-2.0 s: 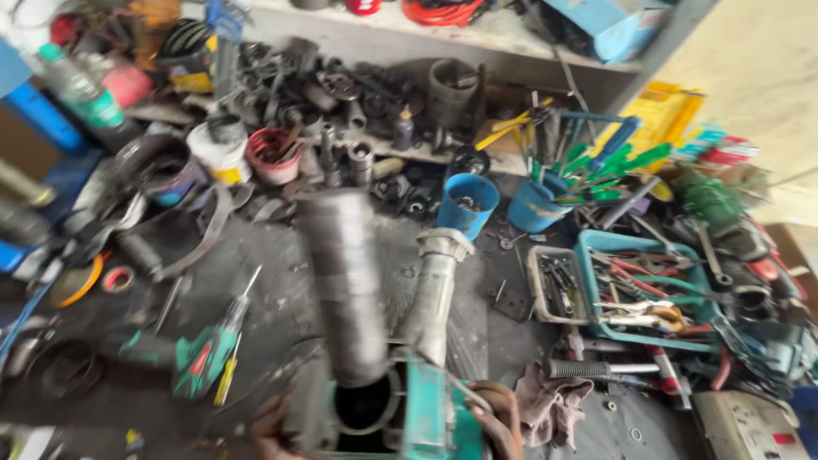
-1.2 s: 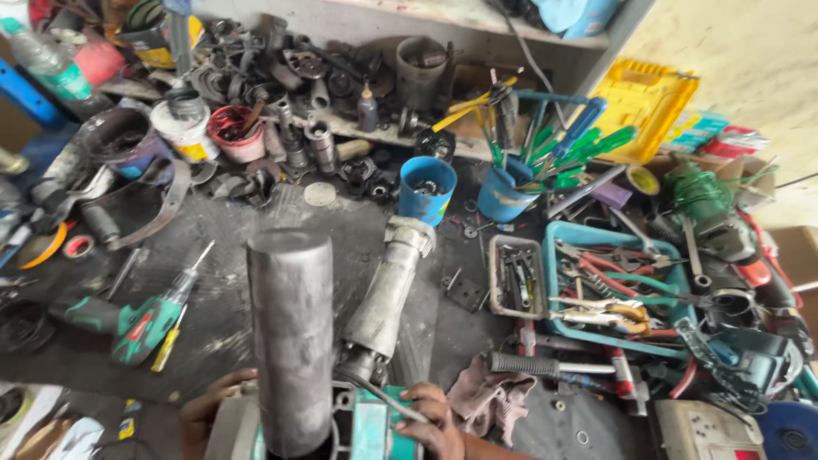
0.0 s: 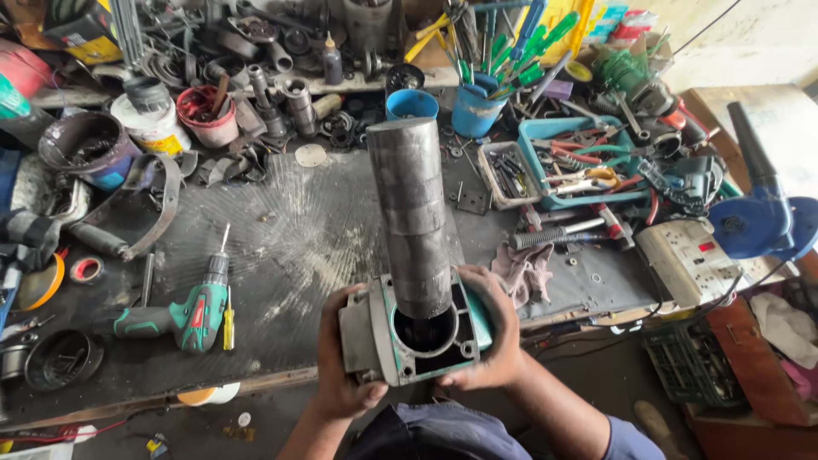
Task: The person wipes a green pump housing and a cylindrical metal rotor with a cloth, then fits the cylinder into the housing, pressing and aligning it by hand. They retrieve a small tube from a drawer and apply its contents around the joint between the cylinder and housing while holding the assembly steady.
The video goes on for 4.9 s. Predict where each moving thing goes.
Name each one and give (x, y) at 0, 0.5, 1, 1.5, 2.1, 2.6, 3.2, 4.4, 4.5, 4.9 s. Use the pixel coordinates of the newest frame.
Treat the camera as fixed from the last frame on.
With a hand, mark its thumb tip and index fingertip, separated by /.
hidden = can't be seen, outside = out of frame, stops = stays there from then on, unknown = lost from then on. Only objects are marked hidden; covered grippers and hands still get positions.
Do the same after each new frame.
green pump housing: (412, 332) (360, 302) (327, 313) (321, 321) (301, 325) (356, 333) (361, 315) (369, 312) (368, 321) (360, 295)
steel cylinder: (412, 217) (359, 155) (258, 217) (211, 210) (178, 204) (331, 228) (336, 210) (353, 213) (351, 220) (351, 187)
pink cloth: (524, 272) (524, 272) (524, 272) (524, 272) (524, 272) (524, 272) (524, 272) (524, 272) (524, 272) (504, 279)
thin dark metal loop: (427, 256) (427, 256) (427, 256) (427, 256) (465, 296) stops
left hand: (386, 385)/(356, 286) (301, 359)/(286, 253) (245, 358)/(244, 266) (209, 317)/(227, 274) (186, 306)/(210, 264) (263, 313)/(284, 269) (280, 334)/(283, 277) (303, 339)/(295, 279) (300, 336)/(299, 277) (294, 314)/(303, 259)
right hand: (443, 387)/(453, 271) (374, 361)/(415, 229) (332, 378)/(359, 253) (458, 311)/(443, 293) (450, 348)/(458, 340) (461, 353)/(470, 308) (389, 347)/(388, 249) (399, 354)/(408, 233) (397, 359)/(413, 236) (500, 271)/(508, 252)

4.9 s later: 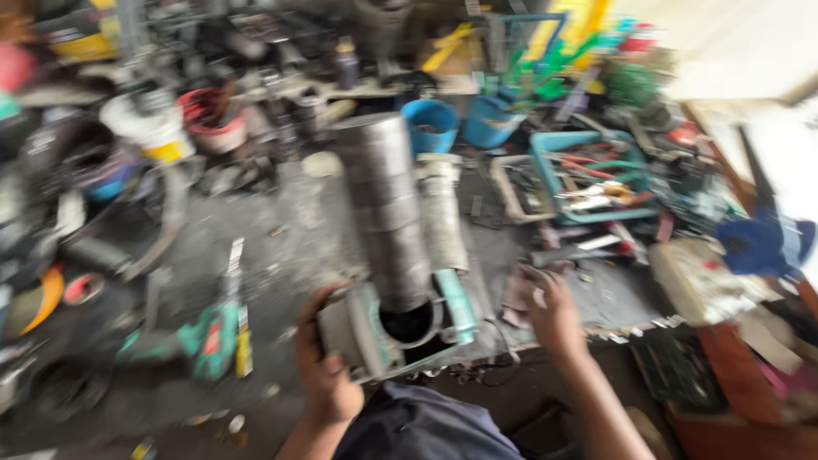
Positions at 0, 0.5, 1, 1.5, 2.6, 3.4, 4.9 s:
green pump housing: (396, 328) (399, 307) (400, 308) (398, 304) (408, 326) (422, 340) (411, 310)
steel cylinder: (386, 213) (392, 197) (379, 195) (371, 194) (363, 227) (362, 246) (328, 232)
pink cloth: (521, 296) (520, 347) (400, 378) (291, 396) (329, 316) (383, 381) (352, 341)
left hand: (334, 354)/(332, 287) (330, 345)/(328, 276) (393, 395)/(345, 320) (202, 338)/(201, 331) (377, 391)/(374, 340) (356, 349)/(346, 292) (430, 351)/(436, 327)
right hand: (519, 289)/(525, 268) (508, 352)/(515, 334) (421, 347)/(418, 332) (405, 366)/(416, 230) (409, 388)/(416, 257) (415, 398)/(420, 267) (413, 335)/(402, 251)

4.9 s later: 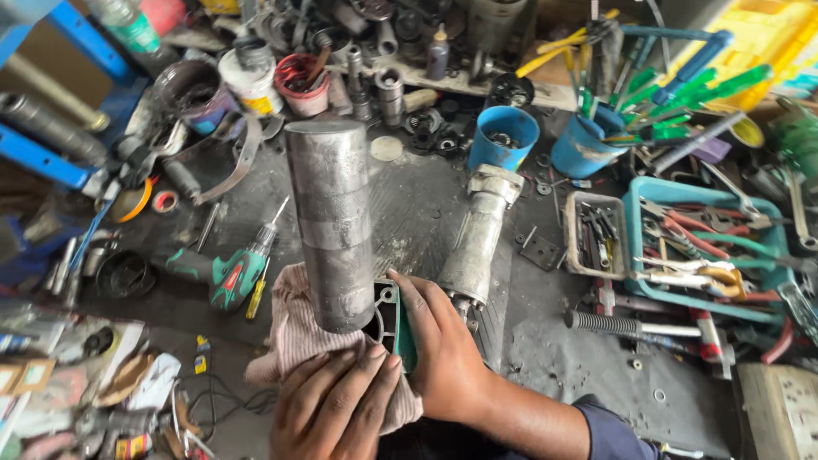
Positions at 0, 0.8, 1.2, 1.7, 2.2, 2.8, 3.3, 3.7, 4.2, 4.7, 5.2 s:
green pump housing: (387, 330) (390, 335) (383, 346) (361, 406) (360, 366) (365, 330) (380, 370) (384, 378) (383, 357) (388, 381) (366, 416)
steel cylinder: (332, 224) (361, 208) (360, 223) (360, 331) (357, 247) (343, 226) (310, 266) (303, 277) (259, 317) (267, 406) (244, 413)
pink cloth: (307, 339) (326, 354) (314, 363) (223, 313) (307, 264) (359, 403) (531, 300) (500, 277) (511, 278) (337, 321) (369, 347)
left hand: (383, 381)/(394, 359) (318, 424)/(320, 316) (301, 353)/(297, 334) (198, 260)/(221, 258) (298, 212)/(305, 214) (371, 425)/(378, 398) (374, 368)/(275, 289) (365, 362)/(264, 288) (342, 388)/(278, 323) (367, 411)/(316, 356) (354, 407)/(298, 355)
right hand: (384, 354)/(397, 267) (375, 393)/(400, 268) (362, 399)/(402, 274) (374, 452)/(408, 347) (367, 424)/(411, 302) (381, 382)/(412, 286) (505, 299)/(511, 285) (490, 272)/(475, 257) (483, 273)/(479, 258) (363, 350)/(347, 330) (419, 379)/(367, 352)

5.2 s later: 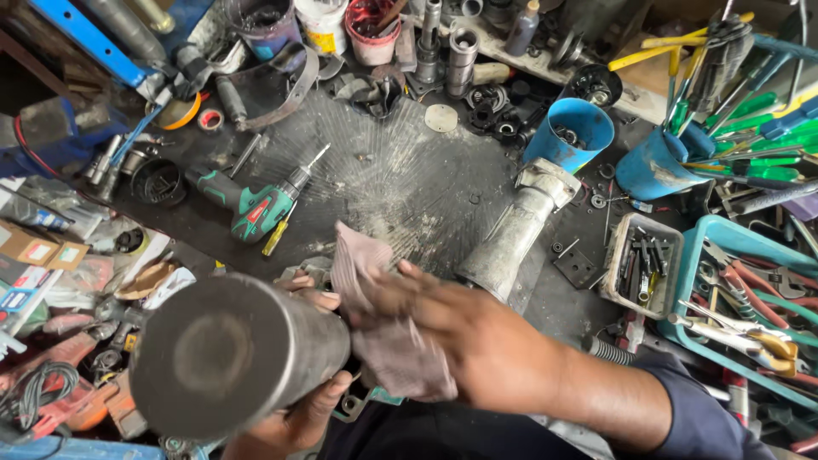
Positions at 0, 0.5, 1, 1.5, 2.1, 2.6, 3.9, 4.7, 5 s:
green pump housing: (364, 390) (386, 336) (402, 310) (405, 307) (403, 294) (405, 271) (386, 327) (387, 333) (389, 322)
steel cylinder: (243, 351) (329, 242) (361, 179) (389, 163) (404, 177) (445, 176) (390, 232) (333, 305) (333, 321)
pink cloth: (383, 319) (428, 451) (487, 348) (414, 425) (372, 369) (382, 331) hidden hidden hidden
left hand: (353, 376)/(310, 308) (359, 335)/(241, 232) (379, 284)/(275, 183) (394, 269)/(292, 165) (407, 277)/(293, 162) (401, 364)/(401, 353) (346, 316)/(376, 246) (357, 363)/(376, 283) (350, 350)/(383, 277)
right hand: (427, 367)/(381, 324) (428, 459)/(420, 445) (515, 303)/(502, 293) outside (371, 351)/(483, 233) (387, 344)/(467, 241) (366, 416)/(437, 279) (363, 418)/(432, 280) (370, 407)/(439, 273)

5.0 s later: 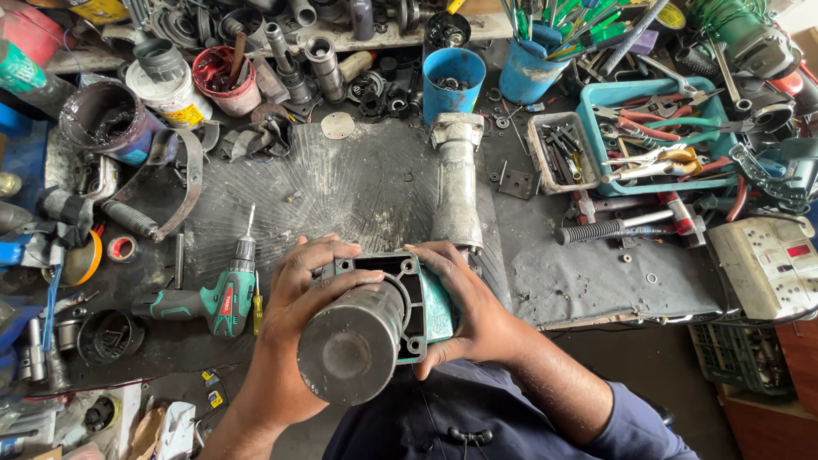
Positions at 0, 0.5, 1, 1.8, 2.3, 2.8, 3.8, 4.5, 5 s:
green pump housing: (399, 310) (398, 282) (389, 277) (376, 271) (371, 276) (378, 284) (368, 277) (385, 272) (404, 269)
steel cylinder: (355, 337) (351, 312) (357, 305) (307, 288) (293, 286) (305, 300) (299, 253) (357, 221) (410, 214)
pink cloth: hidden hidden (291, 294) (158, 458) (360, 370) (310, 235) (109, 346) (321, 369) (300, 310)
left hand: (383, 351)/(373, 276) (387, 329)/(374, 249) (335, 364)/(322, 334) (69, 427)/(128, 374) (383, 331)/(272, 354) (356, 249)/(158, 335) (170, 320)/(112, 322) (291, 347)/(293, 342) (282, 309)/(275, 285)
right hand: (424, 385)/(412, 248) (420, 361)/(411, 231) (420, 353)/(412, 223) (402, 346)/(396, 217) (392, 335)/(393, 217) (387, 349)/(389, 221) (393, 329)/(390, 206) (411, 312)/(413, 199) (437, 324)/(444, 209)

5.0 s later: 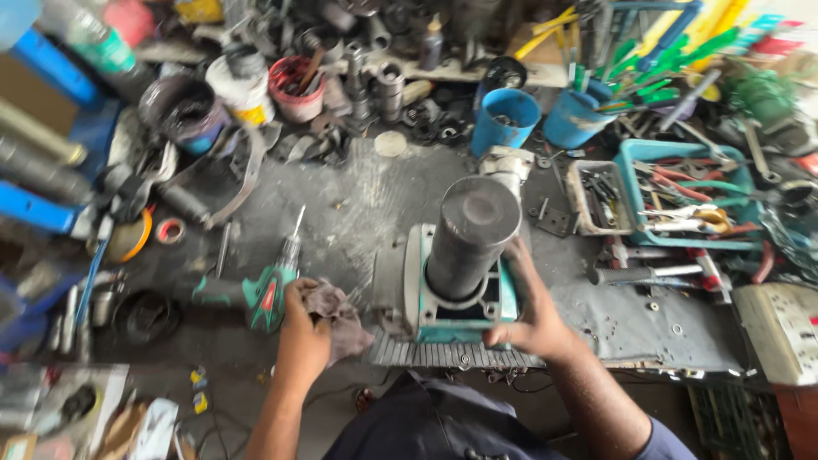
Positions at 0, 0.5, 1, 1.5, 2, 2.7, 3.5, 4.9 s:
green pump housing: (458, 287) (444, 329) (440, 335) (457, 336) (457, 310) (453, 303) (455, 306) hidden
steel cylinder: (470, 236) (439, 281) (419, 379) (407, 374) (411, 335) (404, 328) (403, 324) hidden
pink cloth: (335, 317) (350, 286) (339, 308) hidden hidden hidden hidden hidden
silver flanged barrel housing: (506, 172) (506, 172) (506, 172) (497, 217) (525, 212) (517, 283) stops
left hand: (318, 314)/(314, 289) (357, 287)/(342, 279) (339, 302)/(333, 272) (418, 331)/(372, 255) (418, 296)/(402, 245) (403, 293)/(393, 243) (400, 294)/(388, 247) unknown
right hand: (489, 345)/(499, 236) (477, 391)/(487, 272) (470, 414)/(485, 276) (495, 198)/(539, 187) (503, 257)/(497, 210) (493, 316)/(483, 296) (491, 309)/(486, 276) (516, 320)/(500, 274)

